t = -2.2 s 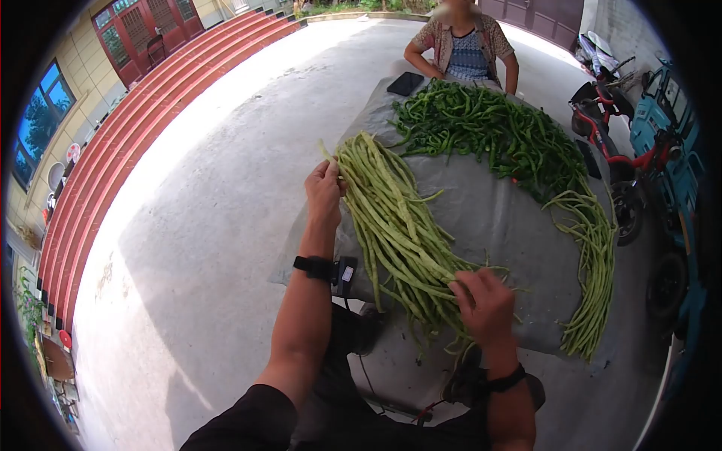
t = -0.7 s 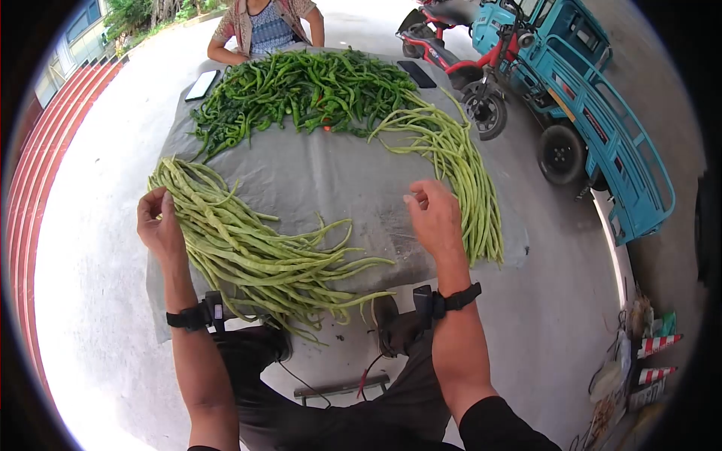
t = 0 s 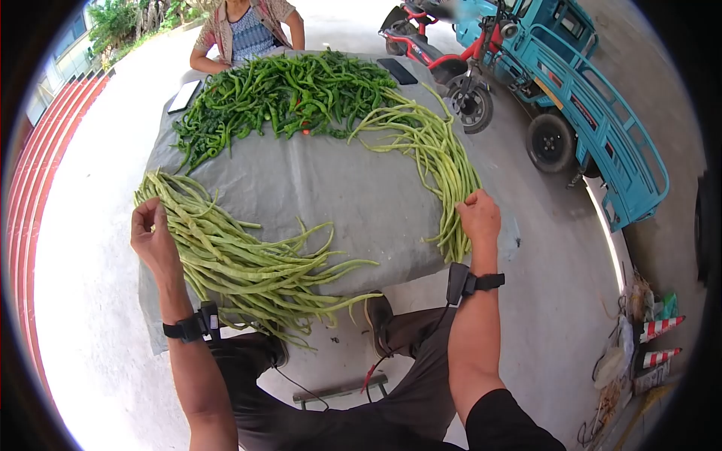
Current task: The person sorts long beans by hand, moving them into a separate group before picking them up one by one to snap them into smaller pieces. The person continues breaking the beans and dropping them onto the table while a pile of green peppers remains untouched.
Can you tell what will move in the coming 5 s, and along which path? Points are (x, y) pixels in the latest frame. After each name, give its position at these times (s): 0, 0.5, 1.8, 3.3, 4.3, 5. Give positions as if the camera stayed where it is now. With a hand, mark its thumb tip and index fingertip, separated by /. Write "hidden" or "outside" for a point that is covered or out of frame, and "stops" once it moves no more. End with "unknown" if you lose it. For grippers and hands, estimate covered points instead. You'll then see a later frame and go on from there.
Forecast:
long green bean: hidden (458, 191) (331, 210) (232, 219) (203, 256) (197, 257)
left hand: (159, 205)/(157, 201) (154, 209)/(151, 204) (282, 226)/(292, 216) (138, 216)/(150, 206) (150, 220)/(146, 215) (141, 217)/(133, 221)
right hand: (461, 205)/(470, 203) (467, 199)/(472, 199) (313, 222)/(319, 212) (332, 229)/(335, 227) (257, 267)/(252, 262) (248, 269)/(244, 262)

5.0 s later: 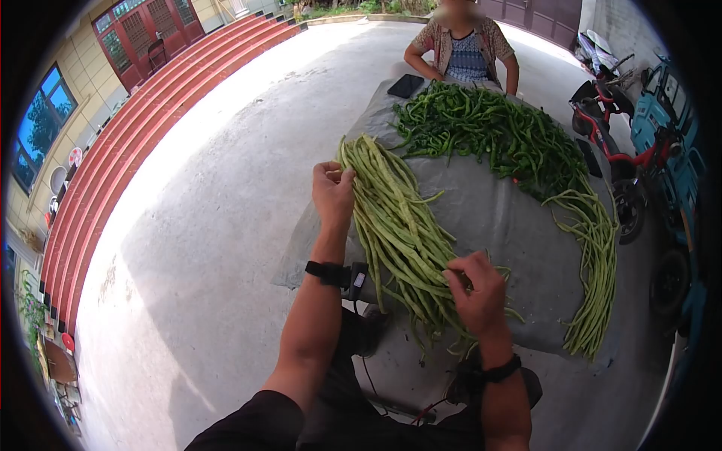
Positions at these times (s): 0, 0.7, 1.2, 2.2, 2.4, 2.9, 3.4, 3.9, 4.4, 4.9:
long green bean: hidden hidden hidden hidden hidden (590, 292) (588, 274) (565, 260) (517, 263) (503, 264)
left hand: (349, 169)/(337, 167) (355, 176)/(349, 170) (361, 179)/(354, 172) (369, 171)/(369, 166) (369, 169)/(369, 165) (378, 171)/(376, 167) (390, 172)/(388, 168) (473, 224)/(474, 220) (500, 250)/(500, 247) (492, 241)/(497, 235)
right hand: (451, 272)/(453, 266) (447, 279)/(454, 275) (453, 284)/(460, 276) (588, 292)/(589, 291) (601, 310)/(602, 310) (584, 308)/(595, 308) (586, 284)/(585, 279) (555, 263)/(558, 258) (511, 266)/(518, 261) (498, 267)/(505, 264)

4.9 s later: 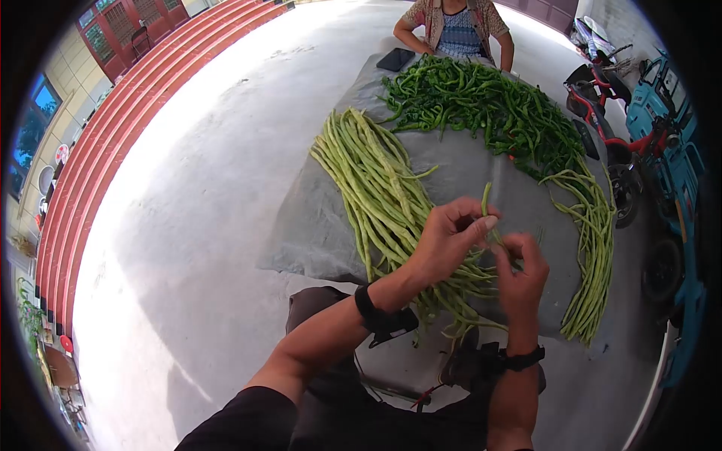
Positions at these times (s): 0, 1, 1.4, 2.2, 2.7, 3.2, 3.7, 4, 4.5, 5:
long green bean: (503, 246) (407, 208) (401, 196) (405, 196) (401, 199) hidden hidden hidden hidden hidden
long pale green bean: hidden hidden hidden hidden hidden hidden hidden hidden (600, 274) (600, 247)
left hand: (492, 220)/(497, 215) (336, 130)/(326, 133) (339, 129)/(335, 123) (375, 147)/(362, 137) (352, 143)/(341, 139) (355, 135)/(346, 137) (370, 136)/(364, 138) (386, 137)/(377, 139) (389, 139)/(384, 141) (463, 180)/(458, 179)
right hand: (498, 249)/(505, 246) (464, 246)/(468, 240) (443, 223)/(447, 219) (437, 232)/(440, 226) (431, 233)/(434, 227) (477, 228)/(486, 224) (600, 279)/(604, 276) (599, 283)/(603, 280) (596, 279)/(601, 276) (604, 239)/(608, 233)

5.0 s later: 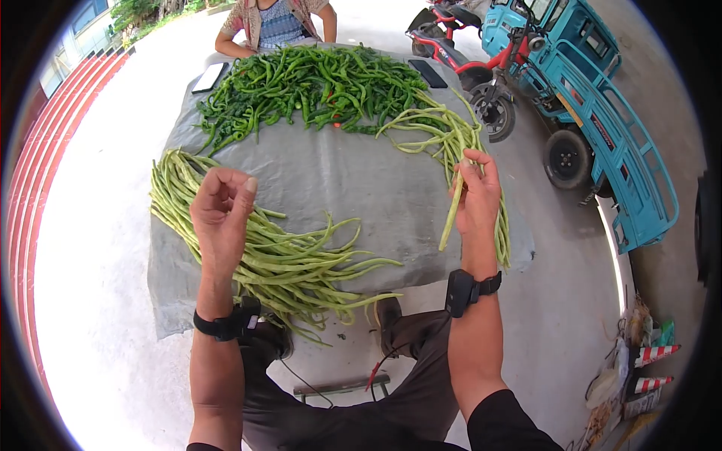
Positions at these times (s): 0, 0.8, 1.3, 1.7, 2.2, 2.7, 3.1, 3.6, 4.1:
long pale green bean: (463, 171) (368, 172) (338, 197) (313, 207) (265, 200) (234, 227) (232, 236) (232, 243) hidden
left hand: (254, 181)/(248, 183) (348, 233)/(350, 184) (293, 194)/(307, 182) (290, 191)/(296, 181) (189, 172)/(191, 177) (163, 173)/(151, 175) (165, 173)/(159, 172) (167, 180)/(163, 176) (170, 178)/(169, 171)
right hand: (463, 162)/(466, 154) (377, 189)/(373, 158) (347, 198)/(352, 188) (326, 215)/(327, 205) (329, 223)/(329, 212) (299, 256)/(294, 245) (284, 264)/(277, 258) (277, 277)/(270, 266) (352, 221)/(359, 210)

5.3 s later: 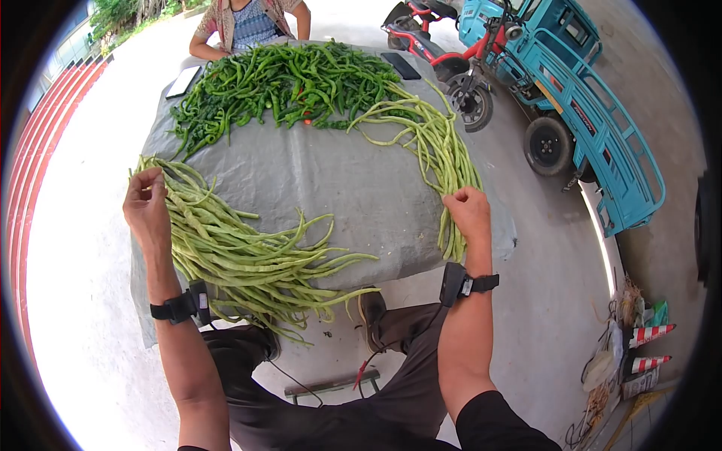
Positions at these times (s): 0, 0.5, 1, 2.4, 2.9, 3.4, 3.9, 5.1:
long green bean: (444, 189) (423, 169) (366, 167) (241, 206) (218, 220) (209, 213) (200, 212) hidden
left hand: (159, 176)/(159, 171) (209, 166)/(212, 161) (305, 211)/(308, 202) (152, 174)/(170, 166) (153, 179)/(156, 166) (147, 162)/(140, 160) (151, 168)/(138, 166) (163, 169)/(164, 163)
right hand: (445, 198)/(455, 203) (420, 175)/(424, 163) (379, 179)/(365, 157) (314, 223)/(316, 217) (287, 239)/(282, 230) (264, 232)/(260, 222) (245, 232)/(242, 223) (433, 191)/(445, 182)

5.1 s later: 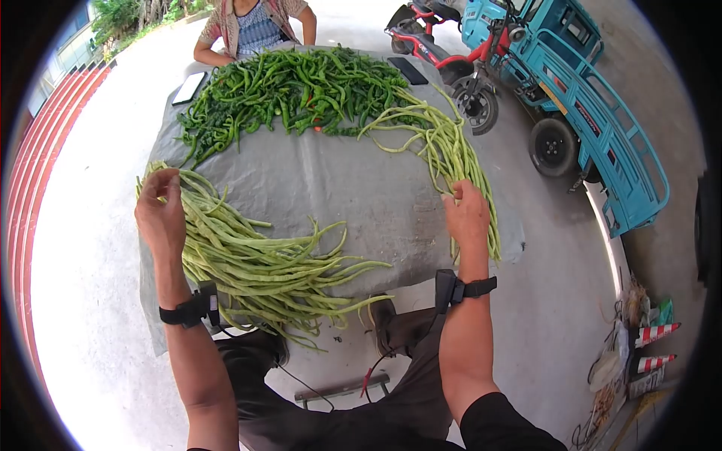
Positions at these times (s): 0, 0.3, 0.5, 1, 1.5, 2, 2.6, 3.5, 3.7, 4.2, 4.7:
thick yellow-green long bean: hidden hidden hidden (462, 186) (447, 179) (406, 168) (346, 188) (275, 183) (253, 187) (231, 208) (215, 222)
left hand: (173, 178)/(174, 172) (179, 176)/(180, 169) (179, 175)/(180, 170) (184, 174)/(185, 169) (214, 171)/(218, 165) (311, 212)/(319, 191) (336, 210)/(329, 177) (217, 161)/(229, 163) (175, 164)/(184, 165) (153, 176)/(153, 180) (145, 182)/(140, 182)
right hand: (444, 198)/(455, 189) (463, 204)/(475, 197) (464, 206)/(473, 200) (467, 193)/(473, 193) (446, 172)/(443, 170) (403, 178)/(406, 155) (349, 195)/(356, 190) (332, 217)/(336, 203) (333, 222)/(336, 209) (305, 240)/(299, 227) (281, 247)/(274, 233)

